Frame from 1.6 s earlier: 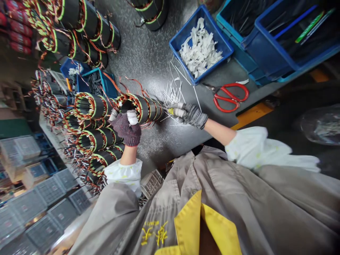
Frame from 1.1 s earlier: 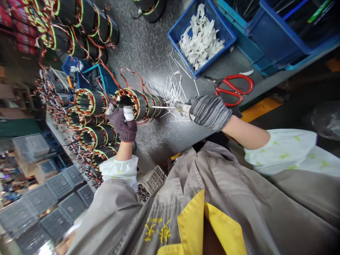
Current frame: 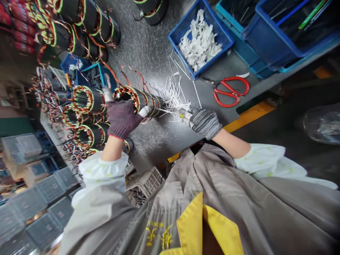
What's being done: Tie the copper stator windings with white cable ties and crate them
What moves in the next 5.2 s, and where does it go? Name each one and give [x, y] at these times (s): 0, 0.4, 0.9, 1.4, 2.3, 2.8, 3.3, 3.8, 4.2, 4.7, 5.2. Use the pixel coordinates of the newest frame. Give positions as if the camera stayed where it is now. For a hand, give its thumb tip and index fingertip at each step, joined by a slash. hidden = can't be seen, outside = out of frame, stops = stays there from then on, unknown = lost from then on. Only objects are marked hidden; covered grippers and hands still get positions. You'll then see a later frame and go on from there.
yellow and black screwdriver: [181, 115] [172, 116] [183, 117] [180, 119] [170, 115] [171, 96] [187, 102] [189, 98] [192, 91] [192, 107] [173, 110]
stack of copper-wound stators: [137, 104] [137, 103] [137, 103] [138, 102] [130, 95] [112, 80] [101, 73] stops
stack of copper-wound stators: [152, 9] [152, 9] [152, 9] [152, 9] [152, 9] [152, 9] outside [135, 35] [145, 91] [150, 92] [149, 91]
right hand: [184, 118]/[181, 111] [171, 117]/[169, 114] [186, 120]/[184, 112] [181, 123]/[178, 115] [167, 117]/[167, 115] [173, 100]/[172, 96] [190, 103]/[186, 98] [191, 102]/[187, 96] [193, 94]/[190, 87] [198, 115]/[192, 101] [179, 113]/[173, 108]

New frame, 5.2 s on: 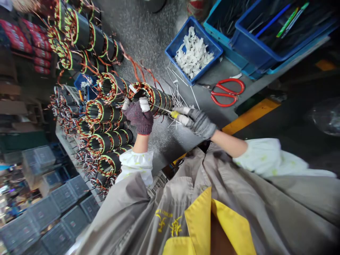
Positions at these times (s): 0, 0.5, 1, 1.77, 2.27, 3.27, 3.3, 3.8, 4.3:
yellow and black screwdriver: [175, 115] [191, 110] [187, 109] [192, 114] [189, 117] [190, 118] [188, 119] [184, 120] [173, 121]
left hand: [141, 100]/[146, 103] [141, 101]/[145, 104] [139, 99]/[142, 102] [145, 97]/[148, 103] [163, 101]/[152, 100] [160, 93]/[150, 99] stops
right hand: [180, 117]/[174, 113] [194, 112]/[191, 104] [194, 111]/[187, 104] [189, 114]/[186, 109] [194, 121]/[188, 111] [193, 122]/[189, 116] [193, 123]/[189, 116] [187, 124]/[185, 118] [176, 124]/[174, 119]

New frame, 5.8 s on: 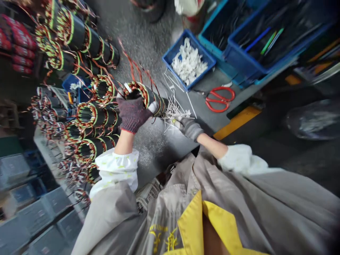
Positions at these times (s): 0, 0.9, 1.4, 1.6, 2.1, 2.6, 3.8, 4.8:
yellow and black screwdriver: [175, 123] [191, 69] stops
stack of copper-wound stators: [145, 100] [147, 114] [152, 120] [151, 119] [149, 116] [149, 117] [150, 115] [151, 113]
black insulating sleeve: hidden hidden hidden hidden [158, 75] [151, 87] [152, 96] [152, 97]
left hand: [156, 103]/[147, 100] [146, 131]/[149, 129] [162, 126]/[157, 128] [159, 131]/[156, 124] [139, 111]/[134, 100] [142, 111]/[137, 101] [140, 110]/[137, 100] [139, 108]/[137, 101]

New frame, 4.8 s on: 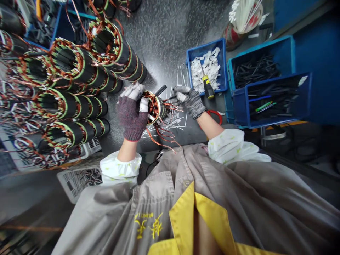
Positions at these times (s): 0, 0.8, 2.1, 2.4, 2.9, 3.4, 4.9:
stack of copper-wound stators: [154, 108] [153, 108] [154, 106] [155, 107] [154, 107] [151, 111] [146, 111]
left hand: [145, 100]/[143, 87] [145, 99]/[142, 87] [143, 101]/[141, 88] [143, 101]/[141, 89] [145, 102]/[144, 89] [142, 97]/[140, 95] [132, 110]/[127, 106]
right hand: [174, 95]/[171, 92] [172, 98]/[165, 95] [178, 104]/[178, 104] [179, 104]/[177, 103] [168, 103]/[166, 102] unknown

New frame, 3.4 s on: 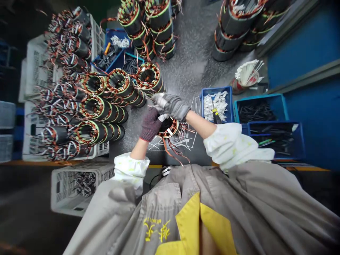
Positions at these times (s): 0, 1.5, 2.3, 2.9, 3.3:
single copper-wound stator: hidden [146, 128] [135, 127] [132, 128] [132, 128]
left hand: [165, 114]/[164, 112] [155, 122]/[151, 118] [147, 129]/[143, 125] [157, 123]/[157, 116] [169, 114]/[170, 113]

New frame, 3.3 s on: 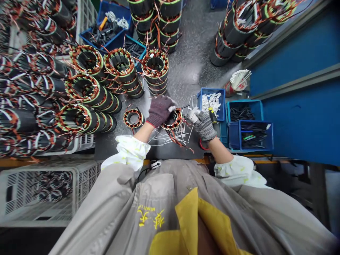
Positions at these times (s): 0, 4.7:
left hand: [173, 107]/[172, 106] [176, 128]/[175, 120]

